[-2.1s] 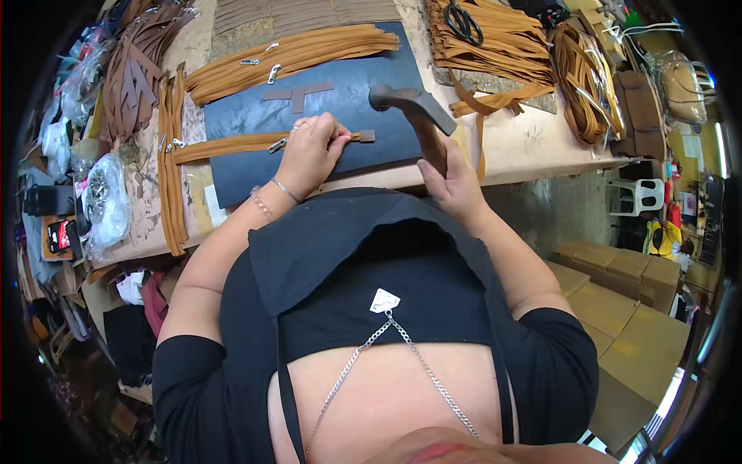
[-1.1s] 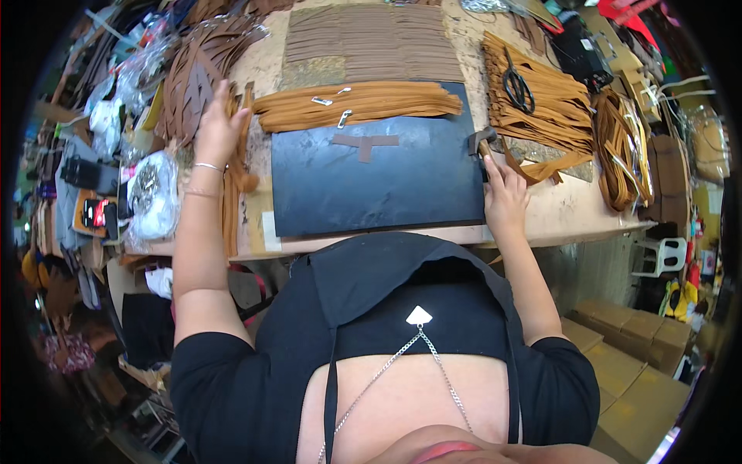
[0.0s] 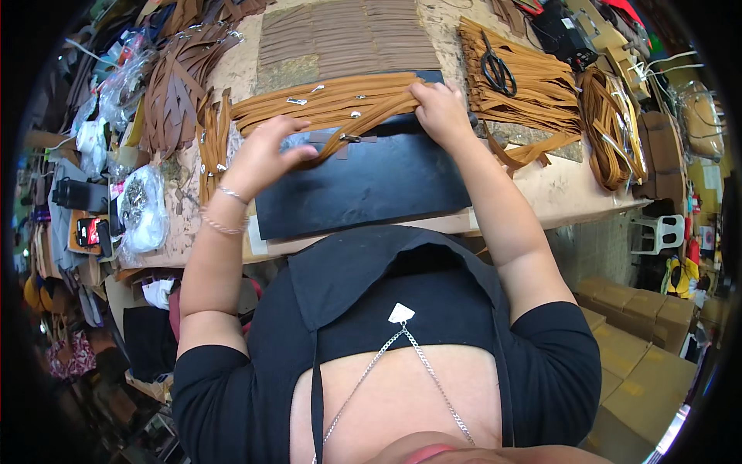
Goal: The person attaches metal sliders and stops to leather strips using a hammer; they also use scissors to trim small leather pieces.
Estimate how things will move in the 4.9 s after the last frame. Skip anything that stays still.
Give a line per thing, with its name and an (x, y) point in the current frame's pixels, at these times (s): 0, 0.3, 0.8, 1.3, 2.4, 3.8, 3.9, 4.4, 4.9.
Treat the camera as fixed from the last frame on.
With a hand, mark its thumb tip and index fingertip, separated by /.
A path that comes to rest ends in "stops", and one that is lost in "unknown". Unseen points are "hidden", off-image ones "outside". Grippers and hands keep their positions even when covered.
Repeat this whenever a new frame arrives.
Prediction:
tan zipper strip with slider: (354, 129) (338, 135) (283, 179) (286, 185) (293, 187) (295, 191) stops
small brown leather tab: (366, 139) (366, 139) (358, 135) (396, 152) (391, 175) (389, 180) (389, 179) (388, 176) (383, 181)
left hand: (311, 145)/(304, 130) (292, 171)/(284, 165) (274, 165)/(269, 153) (366, 197)/(377, 184) (369, 195)/(383, 181) (374, 186)/(371, 180) (375, 182)/(374, 172) (375, 184)/(378, 176) (374, 186)/(373, 180)
right hand: (420, 102)/(410, 90) (425, 104)/(418, 86) (368, 138)/(373, 123) (397, 154)/(396, 145) (392, 169)/(401, 164) (390, 186)/(397, 181) (391, 185)/(399, 182) (392, 184)/(390, 172) (392, 185)/(395, 180)

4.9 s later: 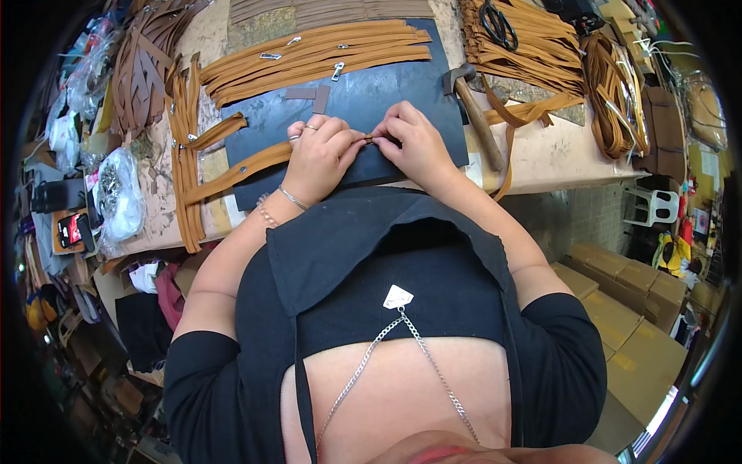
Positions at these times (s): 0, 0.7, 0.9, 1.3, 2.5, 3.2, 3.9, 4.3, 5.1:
hammer with wooden handle: (471, 107) (471, 107) (471, 107) (471, 107) (471, 107) (471, 107) (471, 107) (483, 102) (452, 126)
tan zipper strip with slider: (271, 157) (273, 157) (273, 158) (272, 158) (272, 159) (269, 159) (274, 159) (278, 158) (252, 170)
small brown leather tab: (370, 137) (386, 135) (382, 136) (382, 136) (375, 137) (372, 139) (382, 137) (385, 140) (356, 147)
left hand: (360, 143)/(359, 137) (350, 144)/(369, 138) (349, 144)/(369, 138) (352, 145)/(371, 140) (357, 143)/(362, 138) (358, 144)/(363, 139) (375, 137)/(364, 142) (364, 144)/(372, 137) (335, 155)/(330, 151)
right hand: (380, 141)/(383, 136) (401, 138)/(404, 129) (393, 135)/(394, 125) (392, 131)/(390, 123) (385, 136)/(382, 131) (380, 137)/(380, 133) (425, 127)/(429, 119) (472, 127)/(488, 96) (454, 143)/(462, 106)

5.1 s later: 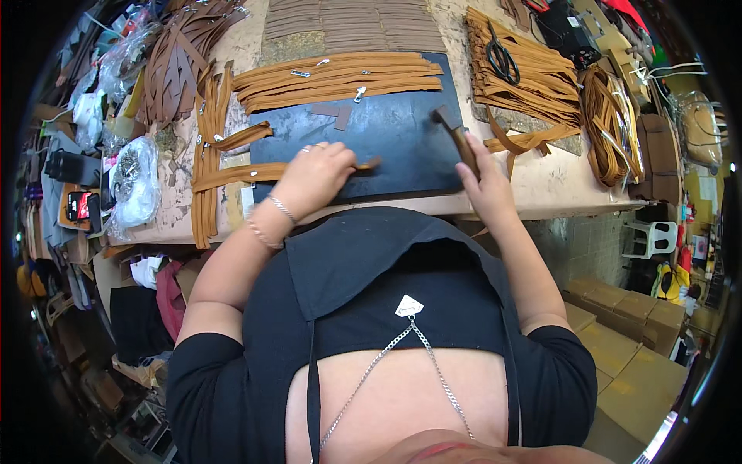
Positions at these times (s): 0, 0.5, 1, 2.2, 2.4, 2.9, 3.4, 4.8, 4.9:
hammer with wooden handle: (459, 139) (471, 120) (473, 121) stops
tan zipper strip with slider: (274, 172) (130, 215) (213, 150) (205, 146) stops
tan zipper strip with slider: hidden hidden (344, 97) (341, 93) (339, 93) (320, 130) (287, 159) (299, 163) (299, 163)
small brown leather tab: (371, 164) (86, 93) hidden hidden hidden hidden hidden hidden hidden
small brown leather tab: (343, 118) (343, 118) (343, 118) (343, 118) (343, 118) (343, 118) (341, 121) (398, 147) (398, 147)
left hand: (351, 169)/(347, 165) (86, 134)/(103, 114) (226, 96)/(223, 83) (300, 102)/(295, 95) (300, 96)/(295, 89) (261, 141)/(257, 134) (351, 174)/(355, 152) (379, 175)/(390, 153) (379, 174)/(390, 153)
right hand: (459, 166)/(468, 133) (474, 153)/(475, 125) (473, 156)/(477, 129) (449, 130)/(447, 105) (399, 110)/(390, 91) (401, 129)/(401, 123) (350, 120)/(351, 102) (401, 146)/(408, 143) (401, 146)/(408, 143)

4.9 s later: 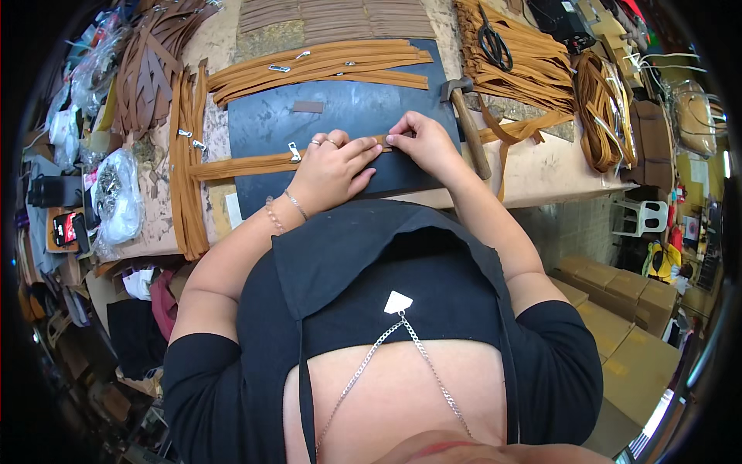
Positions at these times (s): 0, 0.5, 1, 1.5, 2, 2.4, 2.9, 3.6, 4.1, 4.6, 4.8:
left hand: (367, 171)/(378, 149) (367, 169)/(378, 148) (364, 146)/(366, 138) (369, 154)/(359, 151) (369, 152)/(371, 139) (367, 154)/(369, 148) (362, 155)/(372, 149) (360, 156)/(371, 150) (364, 155)/(368, 150) (364, 154)/(366, 149) (370, 153)/(370, 148)
right hand: (389, 139)/(396, 136) (386, 140)/(395, 134) (402, 148)/(400, 142) (385, 153)/(392, 149) (385, 152)/(392, 149) (387, 153)/(389, 147) (393, 159)/(393, 150) (393, 148)/(380, 137) (386, 151)/(387, 146) stops

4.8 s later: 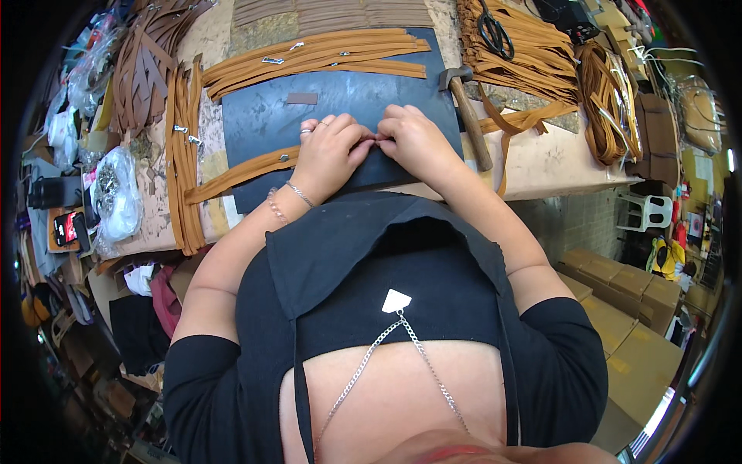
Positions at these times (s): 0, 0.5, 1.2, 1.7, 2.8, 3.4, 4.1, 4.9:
hammer with wooden handle: (465, 109) (465, 109) (428, 174) (477, 121) stops
tan zipper strip with slider: (277, 159) (278, 160) (284, 162) (283, 158) (152, 180) (174, 165) stops
tan zipper strip with slider: (318, 66) (318, 66) (318, 66) (318, 66) (318, 66) (315, 70) (287, 151) (285, 150)
small brown leather tab: (376, 139) (382, 141) (384, 146) (393, 142) (139, 61) hidden hidden hidden
small brown leather tab: (301, 99) (301, 99) (301, 99) (301, 99) (301, 99) (301, 99) (301, 99) (392, 133)
left hand: (367, 145)/(368, 139) (377, 143)/(366, 145) (369, 146)/(367, 145) (385, 148)/(382, 140) (150, 105)/(141, 92) (349, 71)/(364, 55) (231, 173)/(236, 142) (360, 162)/(378, 142)
right hand: (383, 143)/(385, 141) (417, 136)/(420, 129) (437, 201)/(438, 174) (466, 151)/(476, 129) (384, 143)/(376, 125) (402, 96)/(406, 91) (305, 108)/(312, 92) (396, 131)/(401, 127)

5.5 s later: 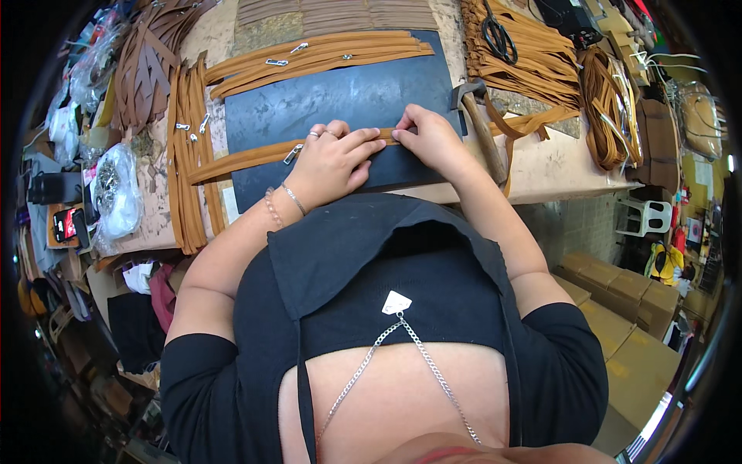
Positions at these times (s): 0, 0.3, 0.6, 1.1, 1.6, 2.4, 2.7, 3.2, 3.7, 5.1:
hammer with wooden handle: (478, 121) (478, 121) (478, 121) (478, 121) (478, 121) (478, 121) (478, 121) (478, 121) (478, 121) (438, 146)
small brown leather tab: (392, 137) (398, 134) (393, 146) (387, 143) (385, 144) (388, 144) (390, 143) (378, 144) (383, 140) (394, 147)
left hand: (364, 161)/(380, 144) (376, 136)/(384, 123) (364, 153)/(361, 148) (368, 145)/(360, 144) (369, 145)/(370, 132) (359, 148)/(373, 145) (357, 147)/(377, 145) (366, 148)/(367, 143) (374, 143)/(373, 139) (369, 150)/(366, 140)
right hand: (394, 134)/(403, 131) (400, 137)/(404, 130) (395, 151)/(398, 145) (388, 146)/(392, 141) (387, 147)/(393, 143) (399, 149)/(398, 138) (396, 143)/(395, 130) (389, 144)/(388, 137) (386, 146)/(389, 141) (441, 166)/(445, 131)

